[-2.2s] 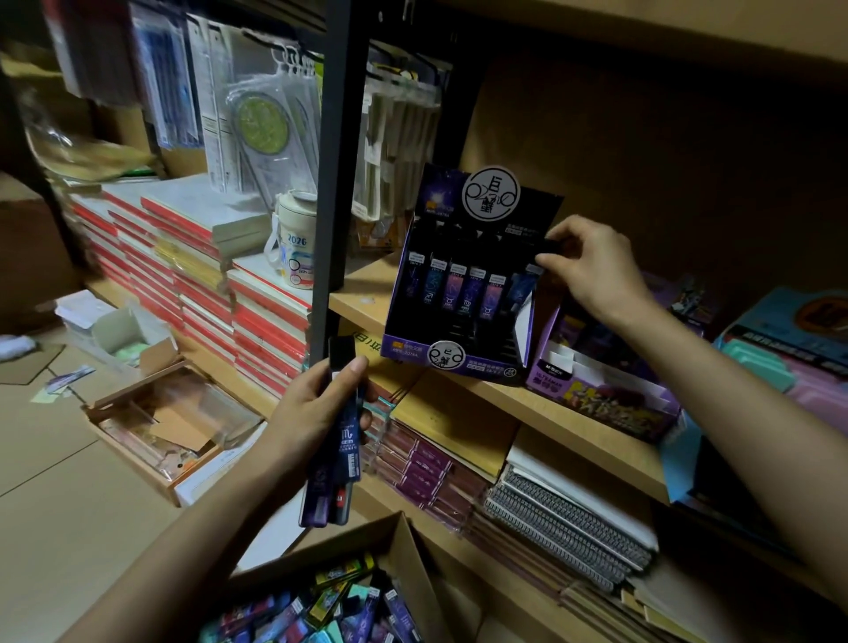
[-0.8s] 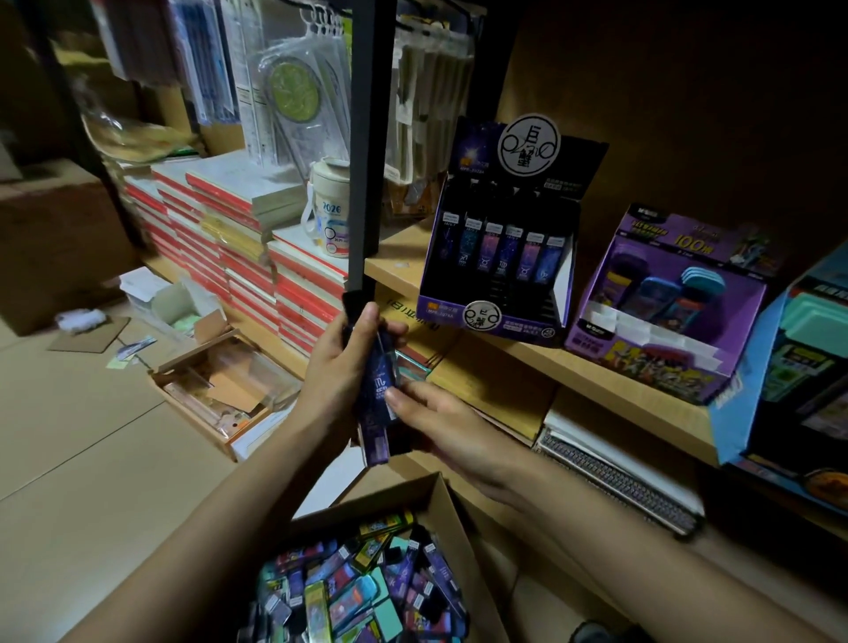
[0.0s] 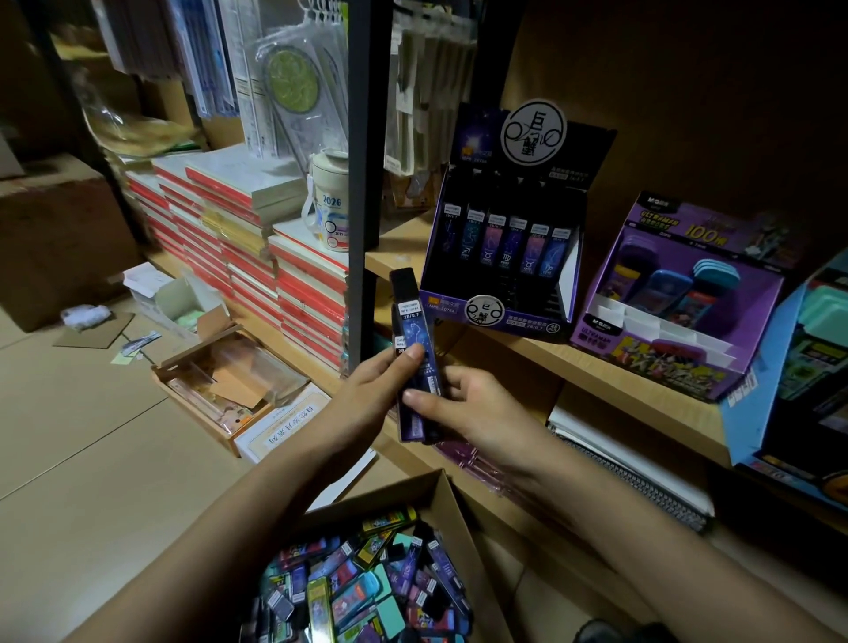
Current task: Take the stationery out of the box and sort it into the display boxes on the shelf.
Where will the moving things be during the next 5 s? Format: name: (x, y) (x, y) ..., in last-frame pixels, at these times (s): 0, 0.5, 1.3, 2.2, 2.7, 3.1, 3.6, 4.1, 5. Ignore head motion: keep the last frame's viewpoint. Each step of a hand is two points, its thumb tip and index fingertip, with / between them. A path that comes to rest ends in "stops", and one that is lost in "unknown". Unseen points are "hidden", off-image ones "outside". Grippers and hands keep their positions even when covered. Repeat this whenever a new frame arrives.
blue lead case with black cap: (415, 334) (439, 350) (465, 225) (460, 234) (460, 234) hidden hidden hidden hidden
purple lead case with black cap: (409, 404) (415, 381) (330, 321) (384, 329) (496, 240) (478, 226) (469, 241) stops
red-labelled lead case with rounded blue cap: hidden hidden (314, 306) (370, 322) (373, 326) (371, 322) (371, 321) (390, 321) (694, 257)
left hand: (418, 352)/(440, 359) (437, 368)/(454, 376) (329, 299)/(351, 319) (394, 323)/(407, 329) (375, 318)/(394, 319) (369, 314)/(390, 314) (368, 315)/(391, 316) (394, 321)/(414, 315) (599, 340)/(613, 291)
right hand: (403, 393)/(399, 379) (439, 331)/(439, 313) (453, 214)/(462, 196) (399, 298)/(392, 302) (538, 203)/(542, 197) (503, 185)/(503, 175) (485, 203)/(486, 194) (470, 233)/(475, 247) (746, 220)/(750, 206)

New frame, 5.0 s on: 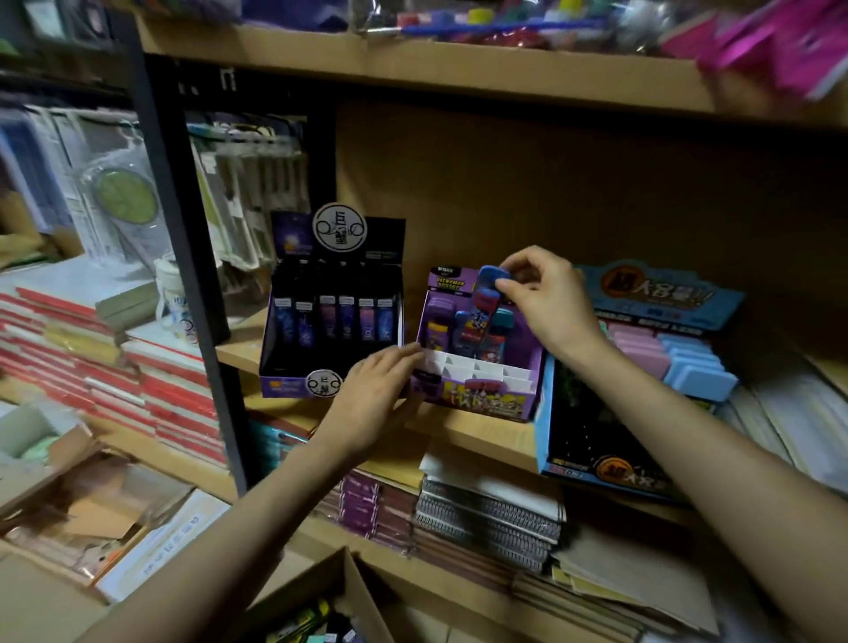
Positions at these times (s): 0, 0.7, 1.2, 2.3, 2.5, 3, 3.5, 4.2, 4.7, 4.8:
red-labelled lead case with rounded blue cap: (482, 308) (467, 337) stops
blue lead case with black cap: hidden hidden hidden outside outside outside outside (319, 631) (341, 531) (353, 484)
purple lead case with black cap: hidden hidden hidden outside outside outside outside outside (272, 548) (260, 512)
wide mint-green lead case: hidden hidden hidden hidden hidden hidden outside outside (285, 549) (274, 515)
wide pink lead case: hidden hidden hidden hidden hidden hidden hidden (302, 628) (288, 500) (275, 466)
wide pink lead case: hidden hidden hidden outside outside outside outside (275, 631) (259, 506) (244, 471)
left hand: (421, 390)/(426, 346) (364, 473)/(377, 457) outside outside outside outside outside outside (295, 548)/(303, 523) (282, 513)/(289, 492)
right hand: (495, 279)/(495, 269) (462, 336)/(465, 308) outside outside outside outside outside (317, 598)/(315, 582) (345, 487)/(345, 478) (358, 445)/(355, 435)

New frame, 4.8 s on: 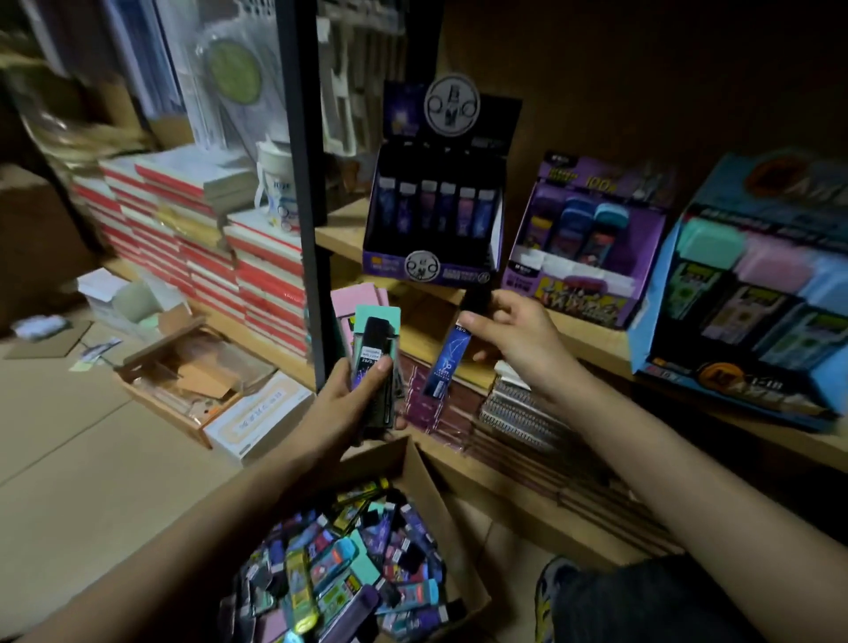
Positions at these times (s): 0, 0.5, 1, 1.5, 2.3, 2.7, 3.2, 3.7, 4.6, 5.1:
blue lead case with black cap: (452, 350) (455, 184) (428, 203) hidden hidden (425, 208) stops
purple lead case with black cap: (368, 361) (310, 269) (303, 272) (312, 274) (404, 217) (452, 199) (446, 213) stops
wide mint-green lead case: (378, 367) (311, 251) (294, 247) (296, 248) (300, 254) (298, 250) (299, 247) (339, 261) (775, 241) (714, 280)
wide pink lead case: (380, 325) (316, 222) (309, 218) (313, 215) (320, 224) (321, 219) (322, 218) (366, 233) (577, 312) (573, 323)
wide pink lead case: (354, 325) (292, 230) (284, 232) (289, 232) (296, 238) (295, 234) (296, 233) (341, 244) (540, 314) (534, 319)
left hand: (389, 362)/(387, 354) (325, 265)/(326, 256) (313, 270)/(318, 259) (322, 271)/(324, 257) (319, 267)/(331, 266) (319, 267)/(330, 262) (319, 265)/(332, 262) (360, 275)/(370, 273) (530, 317)/(546, 325) (529, 322)/(541, 333)
right hand: (461, 314)/(459, 304) (474, 153)/(472, 148) (432, 181)/(430, 174) (404, 187)/(407, 204) (426, 169)/(425, 171) (459, 160)/(455, 150) (446, 174)/(449, 175) (385, 251)/(388, 251) (805, 225)/(834, 207) (726, 269)/(740, 245)

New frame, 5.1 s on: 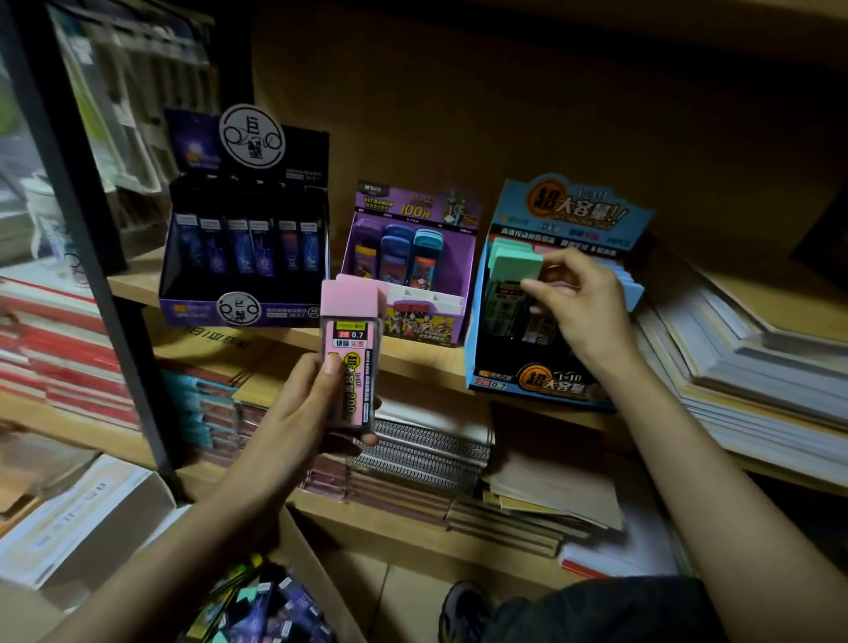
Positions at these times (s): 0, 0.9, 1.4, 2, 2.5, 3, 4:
wide pink lead case: (374, 355) (397, 353) (447, 337) (562, 309) (557, 313) (574, 286) (574, 286)
wide pink lead case: (348, 355) (370, 353) (390, 342) (393, 344) (395, 345) (430, 356) (568, 318)
left hand: (338, 360)/(362, 368) (358, 360)/(381, 365) (382, 356)/(396, 368) (387, 364)/(399, 368) (389, 366)/(402, 368) (421, 377)/(432, 379) (506, 378)/(480, 328)
right hand: (524, 282)/(530, 260) (505, 273)/(503, 258) (461, 307)/(450, 319) (573, 300)/(571, 275) (573, 300)/(584, 272) (475, 304)/(463, 300) (594, 294)/(591, 273)

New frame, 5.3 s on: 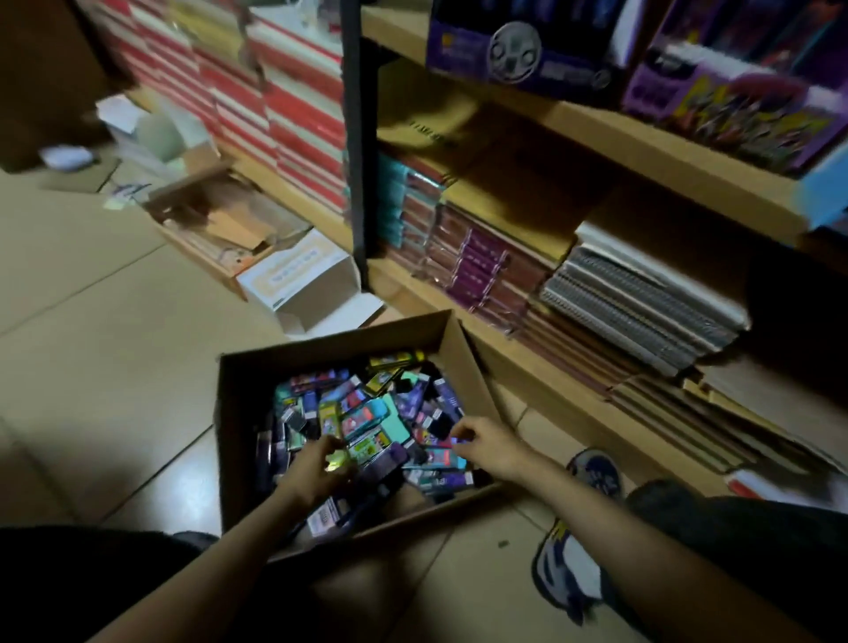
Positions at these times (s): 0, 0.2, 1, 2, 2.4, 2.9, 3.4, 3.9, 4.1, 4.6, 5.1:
violet lead case with black cap: hidden hidden hidden (434, 406) (421, 387) (436, 336) (460, 302) (483, 205) (510, 171) outside outside
blue lead case with translucent back: hidden hidden hidden hidden (427, 447) (437, 421) (471, 392) (472, 290) (468, 240) (464, 96) (412, 113)
dark purple starry lead case: hidden hidden hidden hidden hidden (413, 350) (407, 312) (415, 211) (418, 151) outside (348, 26)
slim teal lead case: hidden hidden (312, 412) (315, 416) (377, 407) (398, 360) (431, 283) (437, 176) (440, 115) outside outside
left hand: (352, 468)/(341, 450) (355, 446)/(337, 417) (362, 444)/(350, 432) (331, 427)/(328, 436) (395, 428)/(391, 420) (422, 357)/(430, 363) (457, 311)/(472, 324) (469, 217)/(477, 221) (478, 151)/(472, 163) outside/(451, 4) (397, 28)/(393, 42)
right hand: (451, 446)/(449, 442) (446, 439)/(450, 419) (425, 418)/(437, 413) (427, 420)/(448, 403) (406, 408)/(405, 400) (415, 366)/(416, 350) (428, 352)/(434, 302) (478, 235)/(477, 202) (483, 180)/(495, 153) outside outside

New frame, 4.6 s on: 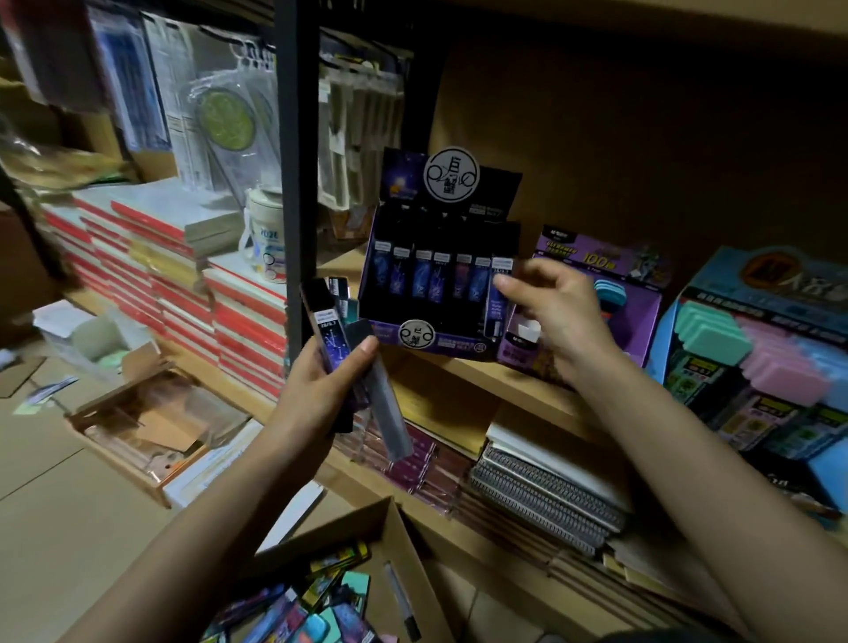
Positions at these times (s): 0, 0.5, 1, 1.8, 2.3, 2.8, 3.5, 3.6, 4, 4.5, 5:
violet lead case with black cap: (498, 292) (467, 273) (462, 280) stops
blue lead case with translucent back: (380, 395) (341, 385) (346, 388) (374, 370) (433, 358) (487, 254) (480, 265) (480, 265) (480, 276) (476, 277) (472, 278)
dark purple starry lead case: (333, 338) (293, 336) (299, 338) (301, 338) (308, 337) (304, 332) (317, 334) (316, 335) (318, 336) (336, 341) (347, 349)
slim teal lead case: (344, 313) (307, 311) (314, 310) (319, 315) (326, 314) (324, 310) (334, 312) (334, 313) (335, 314) (357, 318) (333, 320)
left hand: (370, 342)/(367, 331) (330, 341)/(327, 335) (336, 341)/(334, 336) (343, 339)/(354, 337) (351, 338)/(353, 336) (348, 336)/(353, 338) (347, 337)/(353, 340) (346, 335)/(354, 340) (347, 336)/(355, 342) (366, 353)/(372, 347) (333, 329)/(355, 358)
right hand: (495, 278)/(498, 271) (464, 259)/(464, 234) (462, 271)/(469, 271) (368, 384)/(364, 372) (424, 341)/(426, 327) (486, 243)/(497, 225) (487, 235)/(484, 213) (485, 238)/(482, 219) (484, 254)/(486, 232) (417, 271)/(417, 244) (353, 301)/(365, 310)

